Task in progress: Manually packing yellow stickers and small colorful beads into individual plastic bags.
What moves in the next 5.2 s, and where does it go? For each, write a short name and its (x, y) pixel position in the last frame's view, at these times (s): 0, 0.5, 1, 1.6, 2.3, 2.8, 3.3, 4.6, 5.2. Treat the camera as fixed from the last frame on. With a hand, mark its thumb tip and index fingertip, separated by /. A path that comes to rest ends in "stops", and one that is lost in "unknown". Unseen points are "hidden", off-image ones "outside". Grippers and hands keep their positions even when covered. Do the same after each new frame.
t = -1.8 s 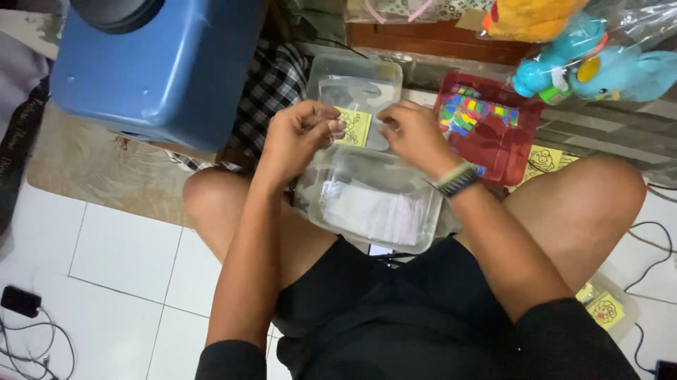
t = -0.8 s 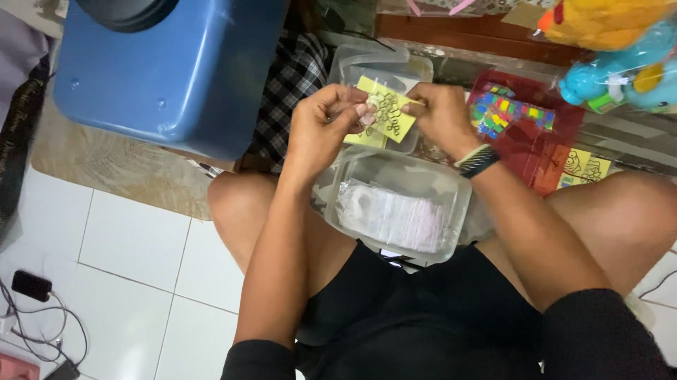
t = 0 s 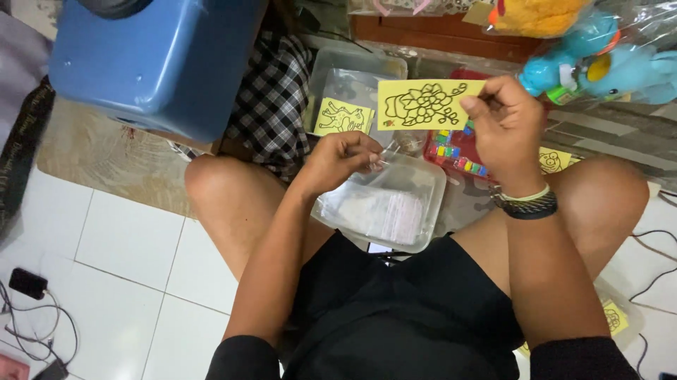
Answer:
yellow flower sticker card: (427, 104) (415, 123) (417, 125) (394, 148) (380, 157) (378, 170) (381, 146) (381, 148) (388, 157)
clear plastic bag: (372, 164) (384, 167) (386, 170) (390, 153) (379, 155) (376, 161) (380, 129) (383, 136) (389, 149)
strip of colorful beads: hidden hidden hidden hidden hidden hidden hidden (459, 118) (412, 154)
left hand: (373, 157)/(378, 152) (377, 164)/(379, 161) (378, 158)/(379, 157) (382, 160)/(382, 156) (377, 149)/(375, 148) (376, 148)/(380, 142) (369, 144)/(363, 147) (367, 147)/(364, 138) (374, 157)/(373, 147)
right hand: (467, 101)/(475, 95) (451, 108)/(455, 105) (452, 108)/(455, 105) (412, 127)/(414, 125) (391, 151)/(393, 134) (390, 154)/(392, 153) (469, 116)/(469, 112) (466, 122)/(467, 116) (416, 156)/(419, 153)

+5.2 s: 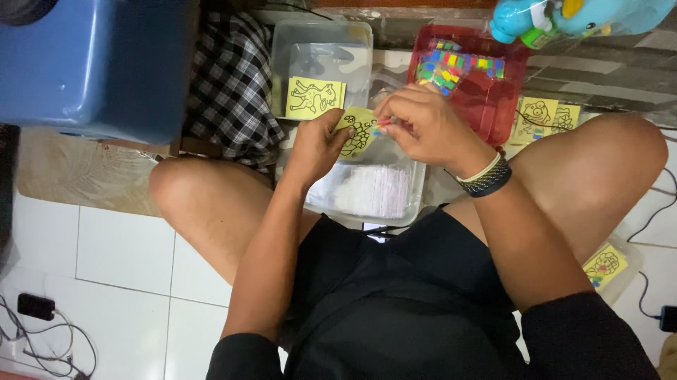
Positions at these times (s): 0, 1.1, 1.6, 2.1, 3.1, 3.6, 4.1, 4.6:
yellow flower sticker card: (358, 133) (363, 137) (363, 130) (371, 118) (327, 107) (324, 105) (319, 95) (314, 88)
clear plastic bag: (362, 125) (367, 127) (367, 120) (371, 111) (321, 88) (318, 88) (312, 76) (306, 72)
strip of colorful beads: (381, 127) (371, 123) (365, 119) (365, 110) (335, 132) (338, 130) (330, 122) (326, 115)
left hand: (347, 135)/(344, 124) (357, 138)/(359, 128) (354, 129)/(355, 120) (351, 125)/(345, 94) (322, 110)/(320, 115) (322, 109)/(319, 113) (314, 100)/(312, 92) (305, 99)/(306, 87)
right hand: (386, 128)/(388, 125) (381, 112)/(377, 108) (394, 96)/(391, 80) (394, 93)/(392, 95) (422, 124)/(430, 109) (433, 116)/(428, 108) (441, 80)/(442, 75) (440, 77)/(436, 69)

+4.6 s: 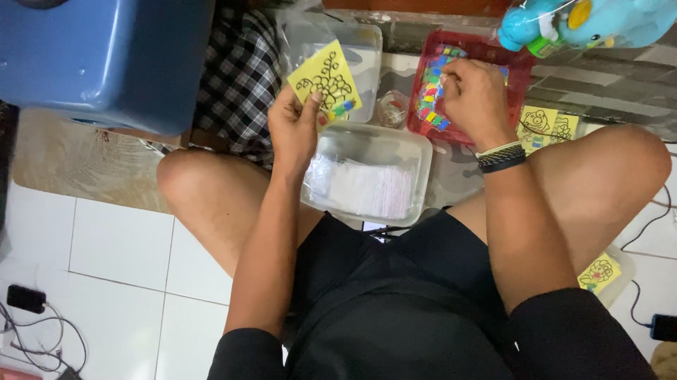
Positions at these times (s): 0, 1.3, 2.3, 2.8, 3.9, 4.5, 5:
yellow flower sticker card: (326, 84) (292, 68) (313, 88) (318, 83) (322, 84) (315, 86) (317, 89)
clear plastic bag: (319, 69) (280, 51) (306, 67) (311, 66) (316, 67) (307, 68) (310, 69)
strip of colorful beads: (336, 112) (314, 98) (323, 121) (329, 113) (333, 115) (327, 117) (327, 119)
left hand: (317, 95)/(318, 83) (289, 81)/(292, 77) (309, 93)/(307, 86) (311, 93)/(313, 85) (317, 94)/(316, 92) (313, 92)/(309, 94) (314, 94)/(312, 97)
right hand: (449, 81)/(446, 72) (430, 82)/(436, 66) (440, 96)/(442, 80) (436, 101)/(437, 98) (423, 82)/(420, 77) (397, 124)/(392, 115) (398, 124)/(396, 122)

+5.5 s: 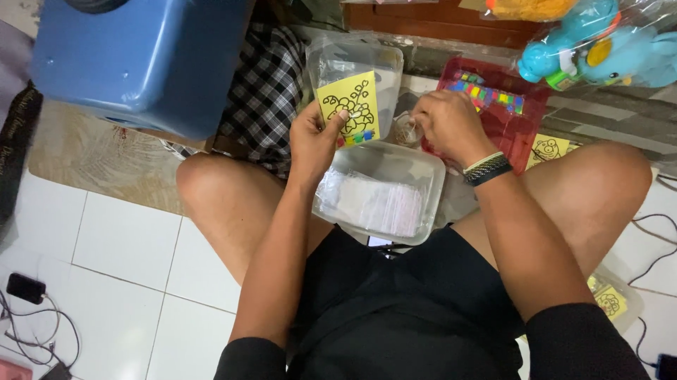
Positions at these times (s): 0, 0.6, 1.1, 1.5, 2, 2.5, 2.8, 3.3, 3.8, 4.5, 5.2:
yellow flower sticker card: (349, 109) (386, 137) (389, 141) (391, 142) (389, 134) (390, 130) (389, 139) (381, 134) (381, 133) (384, 133) (386, 112)
clear plastic bag: (345, 91) (391, 125) (395, 127) (394, 130) (394, 115) (390, 126) (389, 133) (381, 116) (381, 131) (384, 133) (384, 112)
strip of colorful beads: (355, 138) (371, 161) (373, 165) (375, 166) (379, 160) (384, 159) (387, 159) (377, 156) (376, 154) (388, 161) (396, 140)
thin wooden stick: (413, 122) (419, 94) (426, 90) (407, 112) (382, 121) hidden hidden hidden hidden hidden hidden
left hand: (347, 114)/(344, 116) (369, 140)/(364, 139) (373, 143)/(371, 142) (375, 145)/(374, 144) (377, 139)/(375, 137) (384, 136)/(375, 101) (365, 119)/(362, 104) (366, 123)/(368, 102) (360, 122)/(361, 109) (363, 125)/(359, 125) (358, 116)/(355, 121)
right hand: (415, 117)/(420, 119) (437, 82)/(437, 82) (443, 78)/(443, 79) (414, 103)/(412, 102) (423, 97)/(436, 48) (399, 116)/(400, 116) (404, 103)/(402, 120) (411, 99)/(412, 79) (404, 118)/(396, 111) (404, 112)/(406, 105) (409, 106)/(411, 105)

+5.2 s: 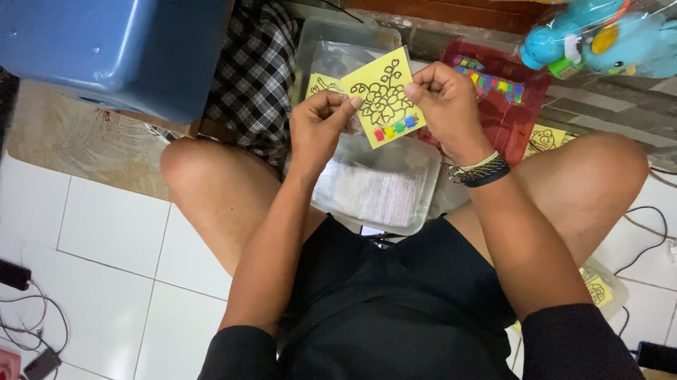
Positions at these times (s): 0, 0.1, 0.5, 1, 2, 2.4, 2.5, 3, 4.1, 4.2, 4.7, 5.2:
yellow flower sticker card: (385, 98) (388, 96) (418, 78) outside (522, 288) (521, 289) (521, 289) hidden hidden hidden hidden hidden
clear plastic bag: (383, 98) (386, 96) (416, 78) outside (522, 288) (521, 289) (521, 289) hidden hidden hidden hidden hidden
strip of colorful beads: (396, 128) (400, 125) (422, 114) outside hidden hidden hidden hidden hidden hidden hidden hidden
clear plastic bag: hidden hidden hidden hidden hidden hidden hidden (360, 163) (367, 129) (373, 125) (364, 134) (297, 77)
left hand: (355, 102)/(352, 107) (357, 103)/(355, 108) (359, 109)/(361, 105) (384, 169)/(384, 146) (375, 179)/(377, 162) (367, 177)/(370, 157) (365, 181)/(370, 154) (365, 159)/(362, 160) (361, 135)/(366, 108) (364, 135)/(368, 113) (361, 125)/(362, 106) (285, 64)/(277, 49)
right hand: (409, 92)/(412, 90) (412, 89)/(416, 88) (438, 75)/(442, 76) outside (508, 284)/(508, 288) (505, 263)/(510, 277) (535, 249)/(538, 268) (498, 57)/(499, 47) (385, 94)/(384, 92) (399, 86)/(395, 83) (379, 115)/(380, 108) (349, 89)/(345, 83)

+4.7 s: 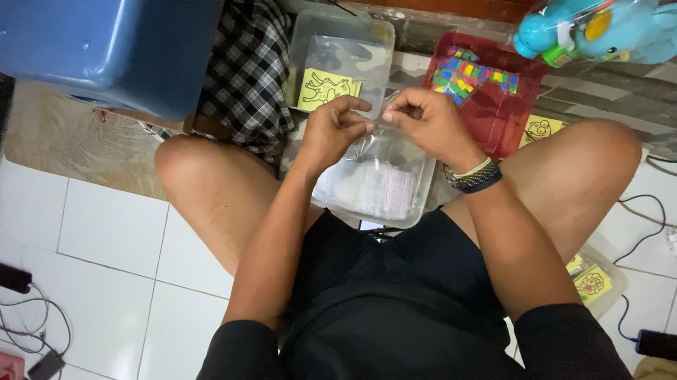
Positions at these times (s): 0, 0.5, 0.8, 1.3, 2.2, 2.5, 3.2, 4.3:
clear plastic bag: (372, 137) (307, 83) (281, 73) (285, 71) (348, 125) (369, 142) (367, 152) (372, 140)
yellow deer sticker card: (328, 91) (328, 91) (328, 91) (326, 97) (464, 23) (423, 68) (414, 86) (372, 138)
left hand: (370, 129)/(370, 109) (295, 71)/(286, 56) (281, 69)/(273, 55) (280, 70)/(272, 56) (346, 107)/(343, 96) (371, 129)/(372, 116) (367, 137)/(373, 125) (371, 130)/(365, 128)
right hand: (388, 119)/(388, 112) (355, 92)/(351, 86) (356, 89)/(353, 73) (347, 89)/(356, 66) (495, 34)/(500, 37) (456, 61)/(466, 59) (447, 69)/(443, 61) (395, 117)/(386, 109)

